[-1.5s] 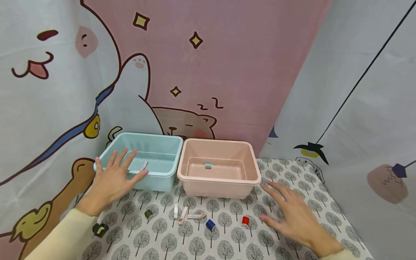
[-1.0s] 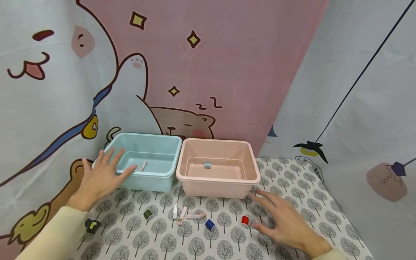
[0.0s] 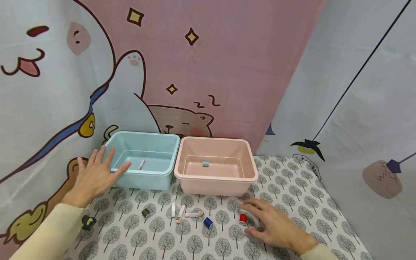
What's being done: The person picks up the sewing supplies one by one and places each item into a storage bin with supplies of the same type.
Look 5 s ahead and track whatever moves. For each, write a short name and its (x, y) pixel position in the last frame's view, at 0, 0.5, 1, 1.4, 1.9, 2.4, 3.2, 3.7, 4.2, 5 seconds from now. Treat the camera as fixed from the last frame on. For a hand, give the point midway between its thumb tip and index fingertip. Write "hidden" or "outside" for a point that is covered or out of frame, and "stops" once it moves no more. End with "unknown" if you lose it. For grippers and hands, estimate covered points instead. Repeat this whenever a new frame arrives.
red thread spool: (243, 218) (243, 218) (243, 218) (244, 219) (244, 219) (245, 214) (247, 203) (244, 186) (238, 171) (229, 152)
right hand: (245, 219) (243, 222) (243, 223) (244, 224) (245, 223) (246, 216) (250, 205) (247, 189) (242, 173) (231, 153)

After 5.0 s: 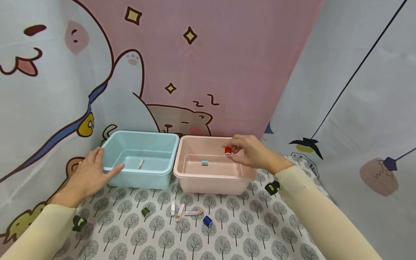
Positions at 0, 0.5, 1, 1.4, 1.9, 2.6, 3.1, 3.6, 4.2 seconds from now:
red thread spool: (228, 151) (222, 144) (218, 141) (216, 141) (213, 166) stops
right hand: (230, 152) (224, 145) (221, 143) (218, 143) (220, 143) (221, 144) (222, 153) (221, 167) (222, 183)

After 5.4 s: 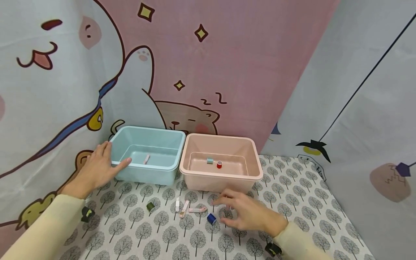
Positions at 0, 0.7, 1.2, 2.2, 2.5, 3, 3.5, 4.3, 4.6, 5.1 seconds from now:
dark blue thread spool: (211, 219) (211, 219) (211, 219) (212, 219) (212, 219) (212, 217) (214, 209) (219, 192) (224, 180) (230, 163)
right hand: (220, 214) (216, 223) (215, 225) (212, 223) (212, 223) (213, 222) (215, 213) (222, 197) (226, 183) (233, 165)

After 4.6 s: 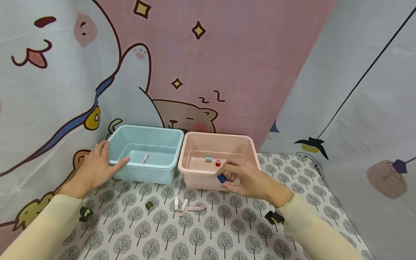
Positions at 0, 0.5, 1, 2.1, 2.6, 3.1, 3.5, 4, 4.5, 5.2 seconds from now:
dark blue thread spool: (222, 178) (228, 162) (230, 149) (227, 135) (223, 164) stops
right hand: (225, 181) (231, 164) (233, 152) (230, 138) (232, 139) (232, 140) (231, 144) (228, 159) (226, 174) (218, 194)

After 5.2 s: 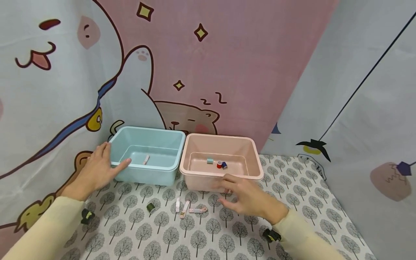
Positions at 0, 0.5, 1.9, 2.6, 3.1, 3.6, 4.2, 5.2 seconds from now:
pink and white seam ripper: (198, 210) (198, 210) (198, 210) (198, 211) (199, 204) (195, 196) (187, 182) (176, 147)
right hand: (220, 195) (210, 209) (199, 216) (200, 212) (200, 206) (199, 199) (189, 183) (180, 147)

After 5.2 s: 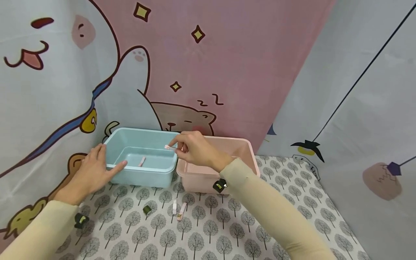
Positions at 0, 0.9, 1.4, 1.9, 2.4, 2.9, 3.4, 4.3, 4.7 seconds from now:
pink and white seam ripper: (174, 149) (167, 135) (163, 131) (168, 160) stops
right hand: (177, 149) (170, 135) (166, 130) (170, 130) (171, 134) (174, 149) (181, 170) (182, 199) (183, 208)

